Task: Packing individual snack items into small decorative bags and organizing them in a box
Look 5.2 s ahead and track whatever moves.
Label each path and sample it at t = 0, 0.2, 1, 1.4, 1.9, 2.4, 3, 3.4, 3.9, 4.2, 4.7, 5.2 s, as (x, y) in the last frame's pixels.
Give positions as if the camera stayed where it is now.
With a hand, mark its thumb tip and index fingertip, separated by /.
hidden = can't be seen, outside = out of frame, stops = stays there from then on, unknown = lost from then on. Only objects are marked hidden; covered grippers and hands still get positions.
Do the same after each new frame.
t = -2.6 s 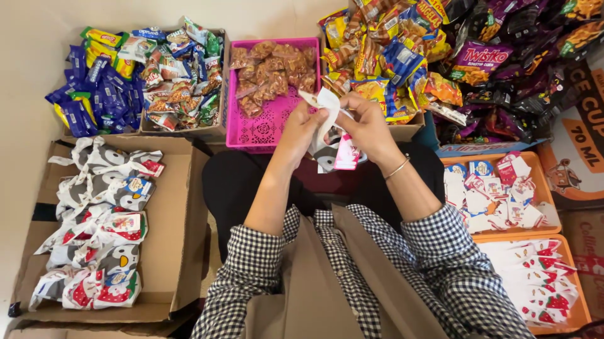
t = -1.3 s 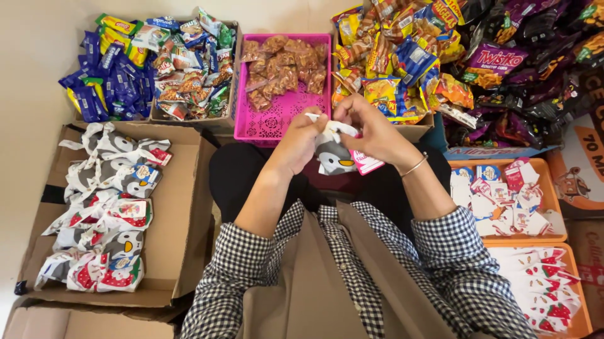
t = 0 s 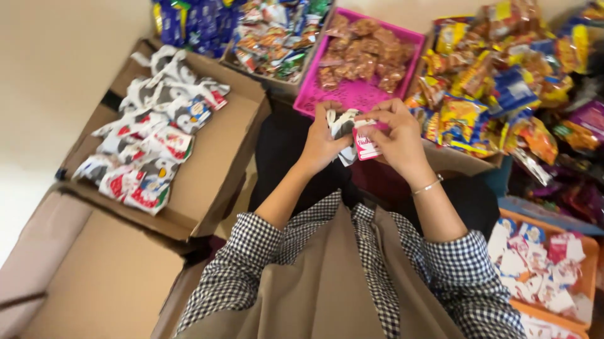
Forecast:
penguin gift bag with pink tag: (346, 137) (300, 125) (177, 197) (172, 197) (172, 193) (168, 198) stops
penguin gift bag: hidden hidden hidden hidden hidden hidden (472, 323) (476, 335) (487, 338) outside (544, 254) (404, 145)
left hand: (355, 137)/(338, 106) (307, 125)/(289, 101) (176, 196)/(164, 185) (163, 200)/(145, 182) (175, 197)/(168, 193) (278, 118)/(272, 114) (347, 167)/(346, 161) (344, 167)/(342, 162) (346, 167)/(345, 163) (349, 166)/(348, 162) (397, 164)/(397, 163) (389, 142)/(382, 115)
right hand: (359, 129)/(362, 116) (352, 136)/(359, 104) (388, 167)/(386, 161) (388, 170)/(387, 163) (387, 170)/(385, 165) (402, 166)/(403, 160) (544, 285)/(552, 287) (475, 335)/(491, 338) (497, 334)/outside outside (545, 252)/(545, 265) (425, 140)/(423, 145)

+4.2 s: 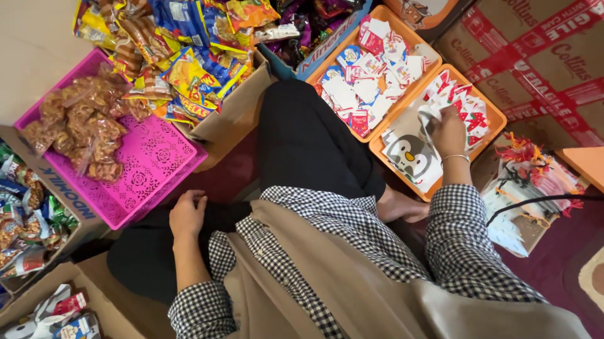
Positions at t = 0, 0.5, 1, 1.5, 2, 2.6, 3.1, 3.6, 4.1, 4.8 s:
penguin gift bag: (430, 121) (331, 102) (154, 191) (127, 229) (102, 229) (128, 200) (136, 202) (151, 196) (154, 193) (115, 205)
left hand: (205, 197)/(202, 194) (203, 171)/(205, 168) (159, 188)/(129, 178) (120, 225)/(131, 221) (100, 234)/(84, 234) (159, 204)/(144, 207) (144, 205)/(132, 206) (155, 195)/(150, 194) (145, 203)/(140, 199) (105, 214)/(103, 207)
right hand: (433, 121)/(441, 114) (344, 83)/(355, 88) (167, 158)/(175, 159) (148, 206)/(139, 200) (147, 189)/(145, 194) (155, 167)/(154, 167) (153, 166)/(150, 161) (170, 189)/(168, 191) (177, 183)/(177, 178) (96, 192)/(82, 193)

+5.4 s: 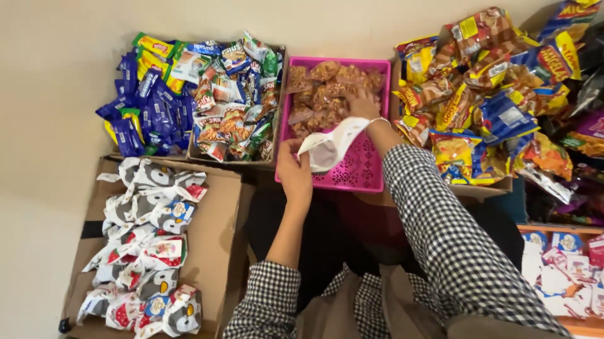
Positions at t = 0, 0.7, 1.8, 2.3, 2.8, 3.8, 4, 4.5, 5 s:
penguin gift bag: (326, 150) (324, 152) (345, 209) (343, 216) (312, 200) (234, 172) (238, 173) (270, 179) (311, 211)
clear packet of brown snacks: (359, 96) (355, 86) (346, 207) (327, 201) (308, 196) (228, 172) (232, 172) hidden hidden
green and white snack packet: hidden hidden hidden hidden hidden (241, 120) (232, 106) (280, 185) (325, 198)
left hand: (303, 151)/(300, 143) (305, 145)/(302, 144) (328, 193)/(333, 193) (329, 200)/(333, 196) (285, 186)/(289, 179) (198, 170)/(210, 170) (202, 170)/(214, 168) (254, 173)/(263, 167) (289, 191)/(305, 184)
right hand: (337, 113)/(342, 95) (362, 92)/(365, 81) (356, 210)/(338, 193) (347, 205)/(350, 207) (322, 175)/(318, 175) (242, 126)/(247, 120) (240, 127)/(254, 96) (285, 185)/(271, 186) (330, 205)/(332, 187)

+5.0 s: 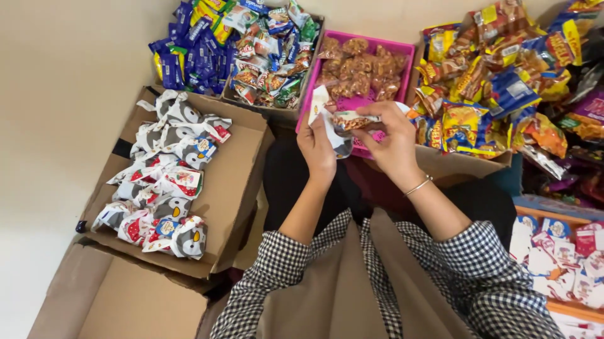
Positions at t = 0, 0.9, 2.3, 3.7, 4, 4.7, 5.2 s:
penguin gift bag: (335, 132) (343, 122) (300, 90) (206, 82) (219, 85) (275, 94) (342, 119)
blue Goriorio cookie packet: hidden hidden (179, 73) (146, 60) (200, 70) (284, 74) (342, 105)
left hand: (319, 111)/(333, 110) (327, 119)/(341, 110) (200, 88)/(196, 84) (146, 73)/(131, 69) (193, 82)/(189, 73) (245, 86)/(241, 65) (332, 110)/(327, 69)
right hand: (353, 128)/(359, 108) (340, 146)/(338, 132) (320, 85)/(305, 88) (224, 83)/(215, 75) (223, 91)/(225, 77) (303, 78)/(310, 71) (355, 111)/(361, 106)

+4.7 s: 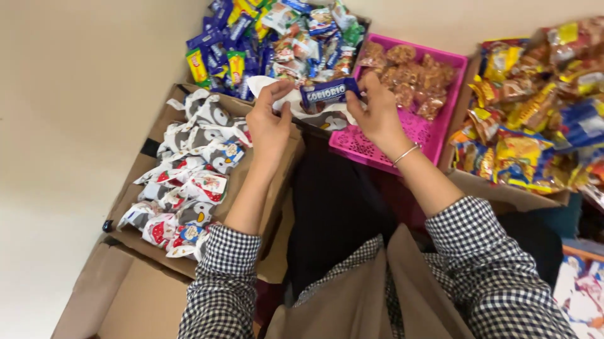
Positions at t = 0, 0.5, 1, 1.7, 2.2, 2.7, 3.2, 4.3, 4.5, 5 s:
penguin gift bag: (319, 114) (393, 152) (399, 176) (384, 198) (397, 182) (395, 210) (437, 215) (482, 214) (490, 218) (525, 245)
blue Goriorio cookie packet: (329, 92) (397, 139) (402, 171) (392, 191) (397, 197) (403, 203) hidden (492, 217) (503, 223) hidden
left hand: (288, 105)/(288, 84) (385, 143)/(386, 99) (389, 168)/(371, 140) (396, 190)/(398, 166) (383, 174)/(390, 170) (374, 141)/(388, 160) (414, 168)/(422, 134) (476, 181)/(483, 176) (494, 186)/(497, 185) (550, 241)/(551, 233)
right hand: (349, 97)/(358, 90) (406, 142)/(416, 138) (406, 179)/(415, 171) (409, 198)/(406, 176) (409, 176)/(410, 173) (481, 183)/(455, 143) (475, 181)/(455, 188) outside (525, 216)/(534, 197) outside/(602, 229)

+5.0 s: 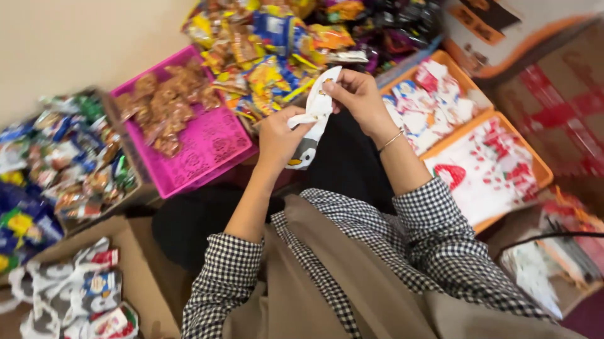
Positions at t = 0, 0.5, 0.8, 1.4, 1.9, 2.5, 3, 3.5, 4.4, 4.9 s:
penguin gift bag: (307, 139) (345, 130) (350, 123) (345, 123) (345, 123) (342, 120) (341, 121) (335, 115) (239, 157) (234, 170)
small paper gift tag: hidden hidden hidden (422, 134) (424, 140) hidden hidden (454, 84) (253, 119) (233, 147)
left hand: (315, 121)/(310, 117) (352, 114)/(351, 110) (358, 107)/(357, 103) (350, 105)/(350, 103) (351, 106)/(349, 103) (346, 103)/(345, 101) (345, 105)/(343, 101) (342, 96)/(338, 95) (236, 144)/(226, 140) (241, 153)/(232, 145)
right hand: (323, 85)/(323, 87) (428, 122)/(433, 120) (418, 150)/(429, 133) (427, 127)/(431, 125) (435, 133)/(434, 128) (428, 124)/(431, 122) (426, 120)/(429, 119) (445, 87)/(446, 76) (252, 112)/(252, 97) (230, 148)/(224, 129)

